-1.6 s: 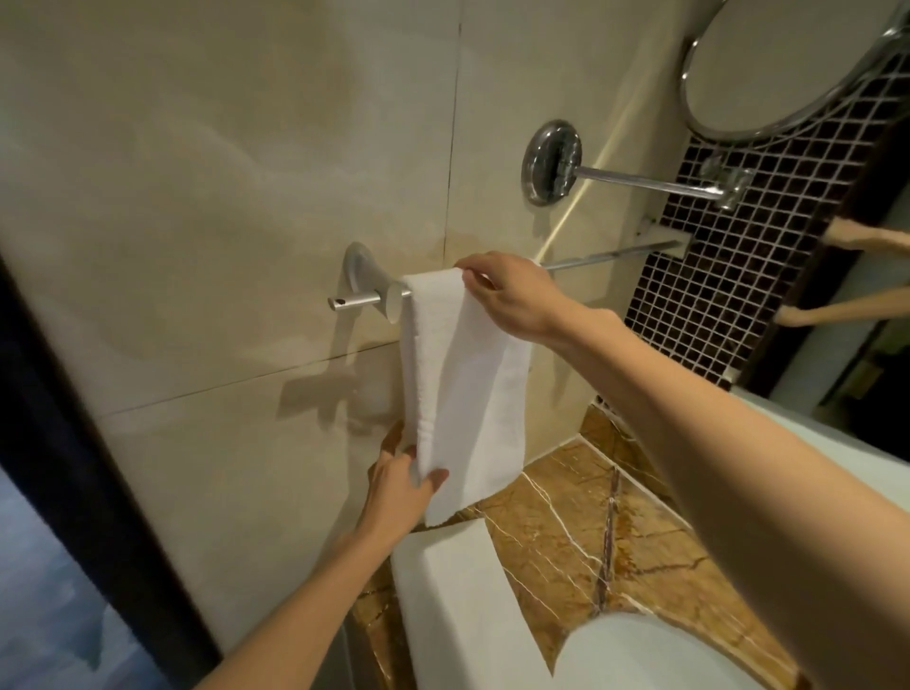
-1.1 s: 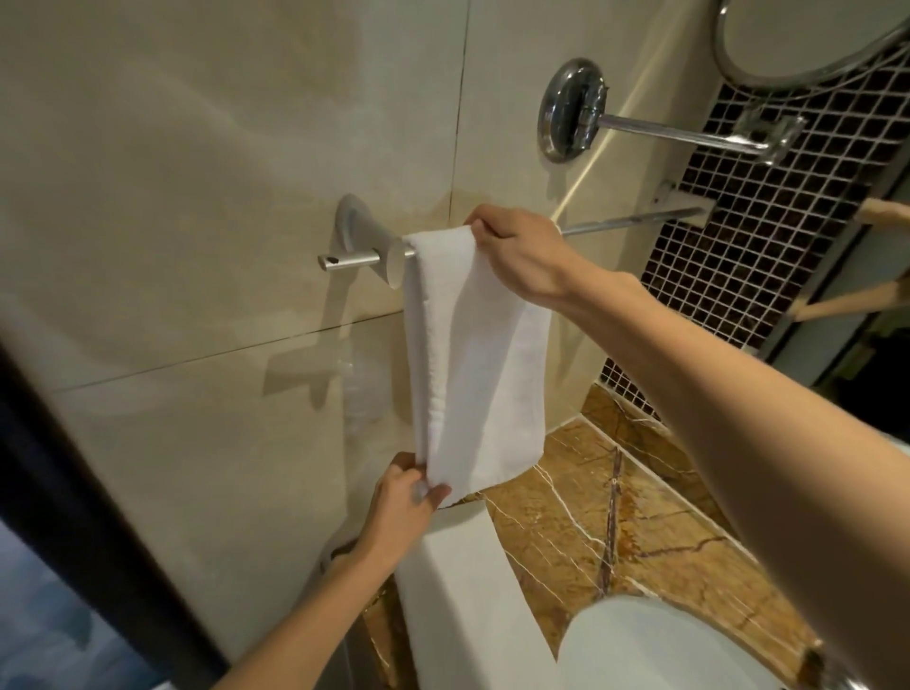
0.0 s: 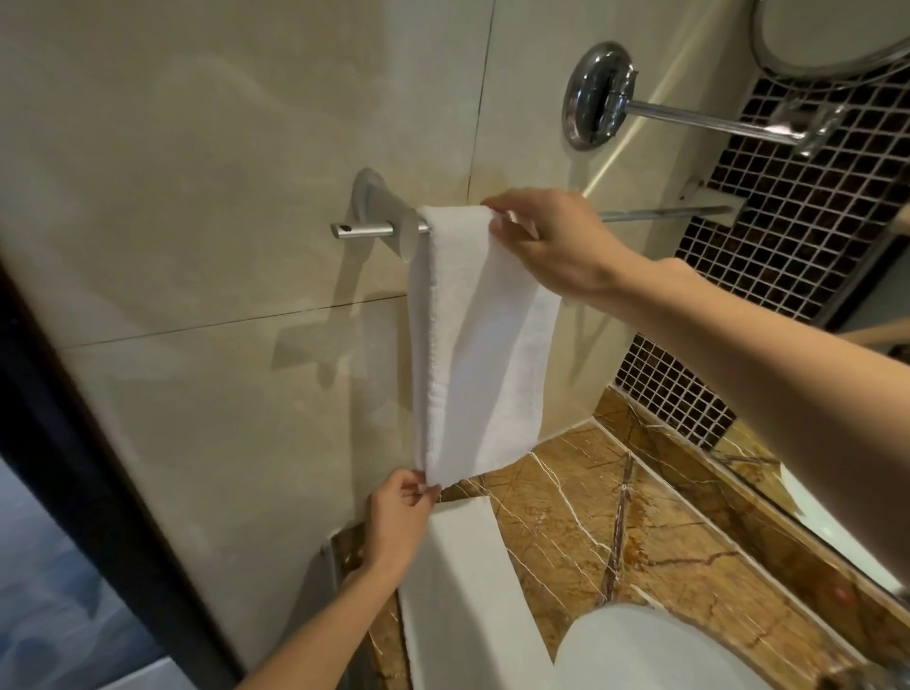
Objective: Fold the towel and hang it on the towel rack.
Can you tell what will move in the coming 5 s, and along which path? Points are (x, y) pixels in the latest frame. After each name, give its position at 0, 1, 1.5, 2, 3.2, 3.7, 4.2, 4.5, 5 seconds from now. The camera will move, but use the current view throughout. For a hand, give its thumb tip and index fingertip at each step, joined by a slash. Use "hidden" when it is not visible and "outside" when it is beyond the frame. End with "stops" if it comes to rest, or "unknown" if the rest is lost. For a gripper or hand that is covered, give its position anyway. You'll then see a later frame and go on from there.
left hand: (438, 492)/(428, 487) (463, 495)/(442, 481) (516, 480)/(507, 473) (533, 466)/(531, 466) (544, 461)/(535, 447) (529, 464)/(524, 462) (452, 470)/(445, 477) (434, 471)/(434, 466) (434, 483)/(416, 478)

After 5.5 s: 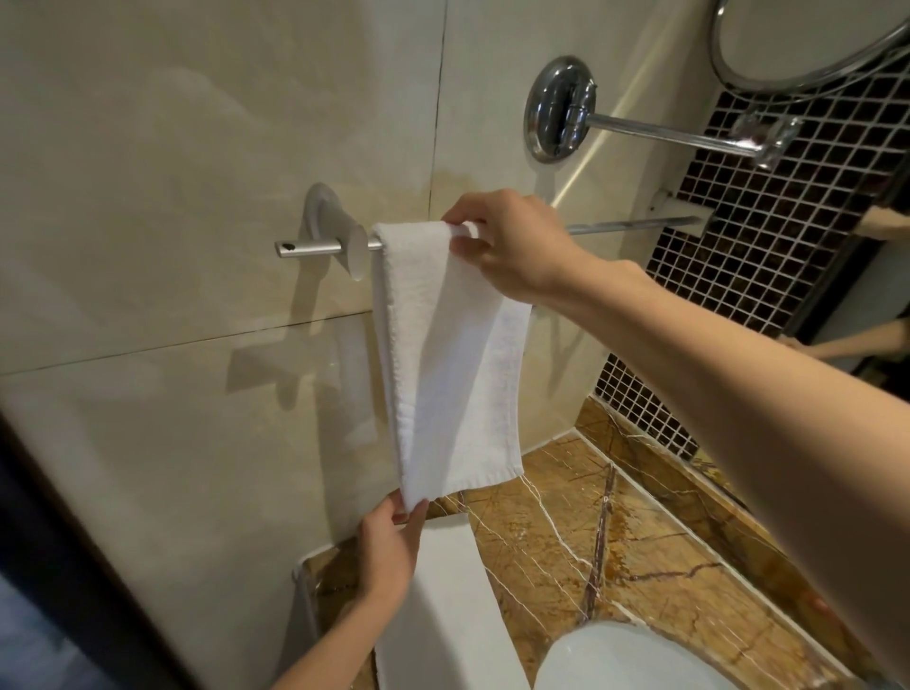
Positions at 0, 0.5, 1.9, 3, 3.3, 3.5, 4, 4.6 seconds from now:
white hand towel: (451, 359) (461, 365) (580, 322) (629, 311) (630, 309) (628, 309) (641, 322) (641, 322)
left hand: (423, 502)/(424, 499) (423, 501)/(417, 512) (520, 433)/(521, 434) (574, 416)/(569, 422) (576, 414)/(568, 423) (573, 410)/(564, 420) (575, 409)/(551, 395) (510, 430)/(491, 409)
right hand: (452, 231)/(439, 221) (463, 234)/(453, 224) (612, 229)/(594, 219) (666, 227)/(649, 219) (665, 228)/(647, 218) (666, 228)/(648, 219) (667, 299)/(667, 236) (608, 410)/(603, 345)

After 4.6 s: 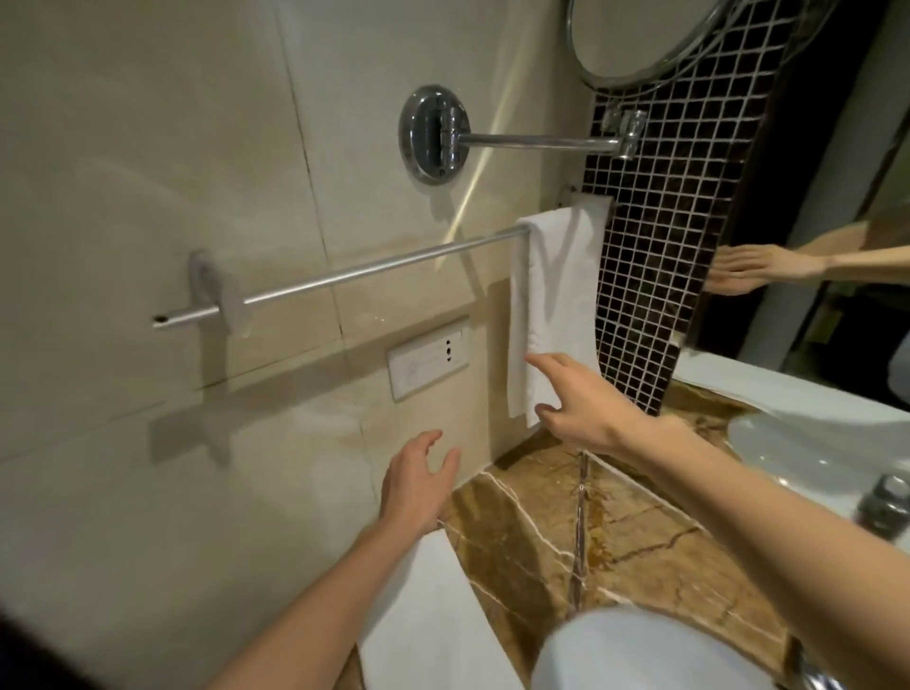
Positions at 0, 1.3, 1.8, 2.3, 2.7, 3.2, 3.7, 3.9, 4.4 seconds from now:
white hand towel: hidden outside outside outside outside outside (493, 619) (472, 580) (499, 384)
left hand: (455, 445)/(438, 428) outside outside outside outside outside/(421, 641) (345, 467)/(352, 413) (305, 378)/(309, 320) (190, 30)/outside
right hand: (538, 408)/(525, 346) outside outside outside outside (524, 617)/(530, 619) (567, 345)/(565, 329) (570, 264)/(566, 233) outside

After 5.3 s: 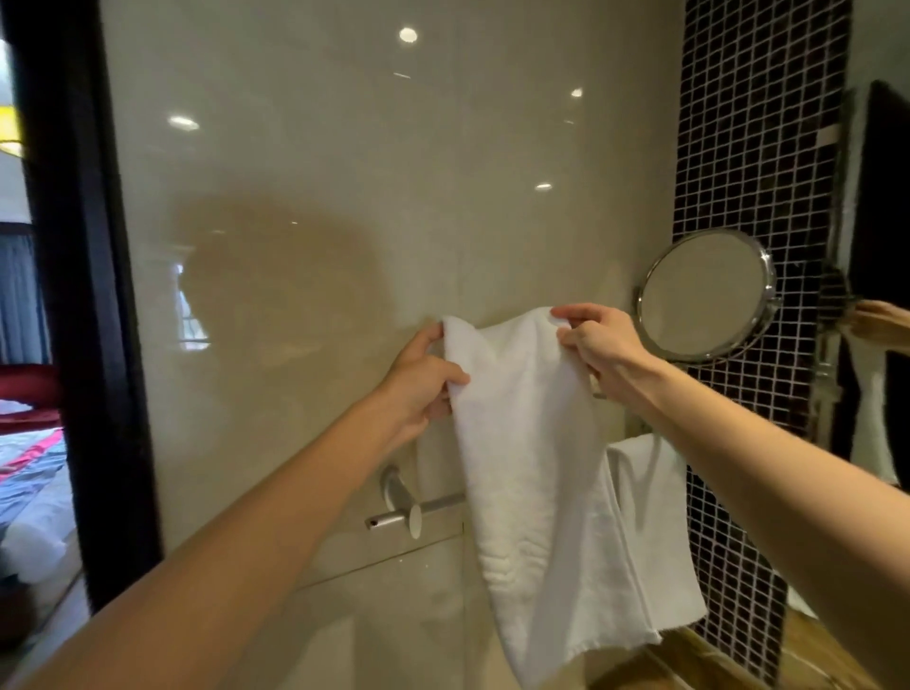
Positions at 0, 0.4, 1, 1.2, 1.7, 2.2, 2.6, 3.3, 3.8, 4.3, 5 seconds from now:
white hand towel: (542, 491) (515, 546) (509, 582) (500, 587) (501, 607) (496, 609) (502, 600) (487, 594) (492, 595) stops
left hand: (464, 382)/(456, 324) (446, 459)/(430, 394) (439, 488)/(451, 449) (454, 494)/(458, 477) (458, 498)/(445, 504) (466, 498)/(462, 487) (482, 609)/(481, 595) outside outside outside outside
right hand: (563, 338)/(550, 312) (544, 411)/(530, 389) (535, 450)/(517, 446) (534, 465)/(515, 466) (488, 474)/(483, 482) (473, 486)/(475, 489) (474, 485)/(477, 491) (466, 476)/(478, 494) (467, 484)/(469, 489) (472, 489)/(465, 476) (475, 489)/(470, 473)

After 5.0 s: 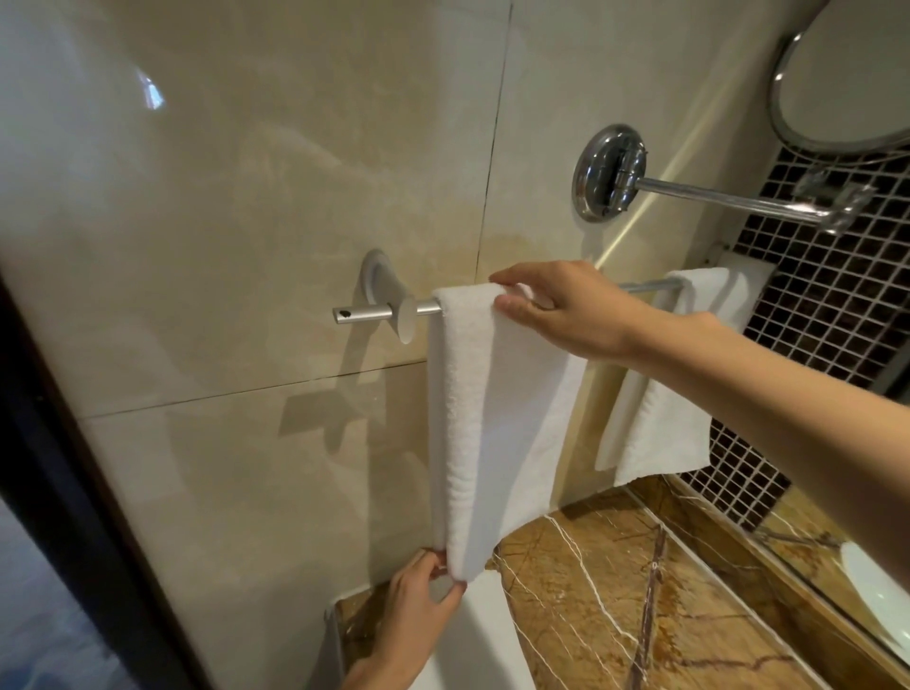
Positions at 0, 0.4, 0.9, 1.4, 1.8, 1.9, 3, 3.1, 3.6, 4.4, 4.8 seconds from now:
white hand towel: (499, 424) (500, 423) (500, 426) (499, 424) (499, 421) (497, 420) (500, 412) (503, 411) (528, 403) (577, 392) (581, 391)
left hand: (462, 585)/(454, 573) (460, 587)/(454, 582) (462, 588)/(448, 593) (457, 587)/(444, 595) (452, 568)/(443, 578) (454, 568)/(444, 573) (452, 553)/(447, 556) (456, 549)/(451, 550) (485, 536)/(483, 532) (530, 520)/(526, 518) (536, 519)/(530, 516)
right hand: (496, 293)/(490, 275) (508, 279)/(505, 289) (494, 272)/(518, 300) (495, 273)/(501, 298) (497, 273)/(500, 297) (497, 274)/(502, 298) (503, 273)/(502, 291) (508, 274)/(505, 289) (547, 273)/(537, 286) (605, 271)/(589, 279) (609, 272)/(592, 278)

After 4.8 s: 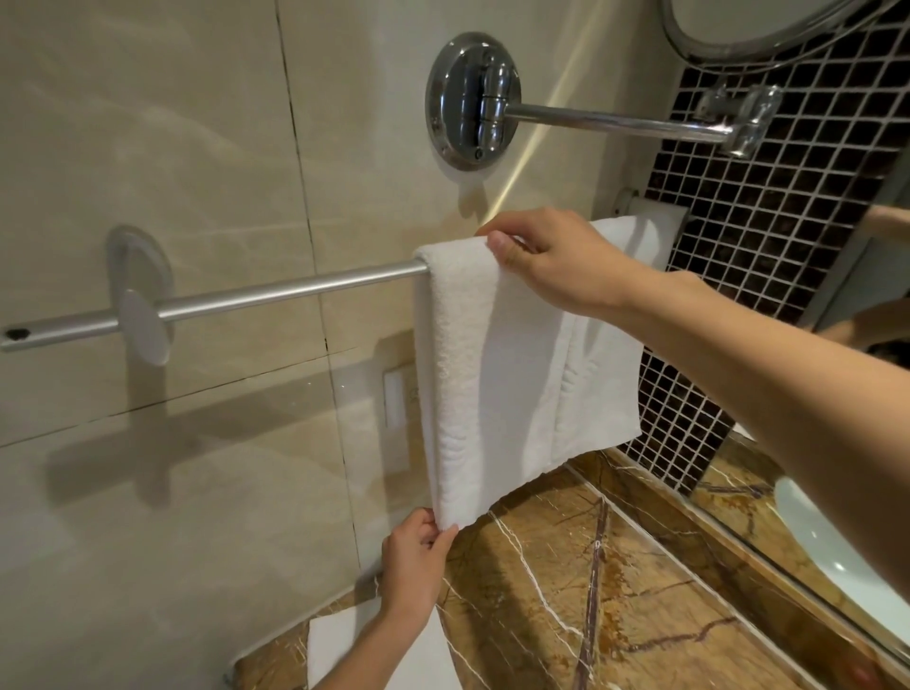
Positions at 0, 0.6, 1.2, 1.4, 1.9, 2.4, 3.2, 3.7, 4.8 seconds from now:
white hand towel: (418, 663) (418, 663) (418, 663) (418, 663) (418, 663) (418, 663) (418, 663) outside (425, 644)
left hand: (457, 528)/(450, 526) (444, 523)/(433, 498) (367, 594)/(363, 549) (319, 650)/(307, 584) outside outside outside outside outside
right hand: (486, 230)/(472, 241) (488, 248)/(482, 243) (418, 428)/(411, 353) (393, 519)/(390, 428) outside/(419, 689) outside outside outside outside

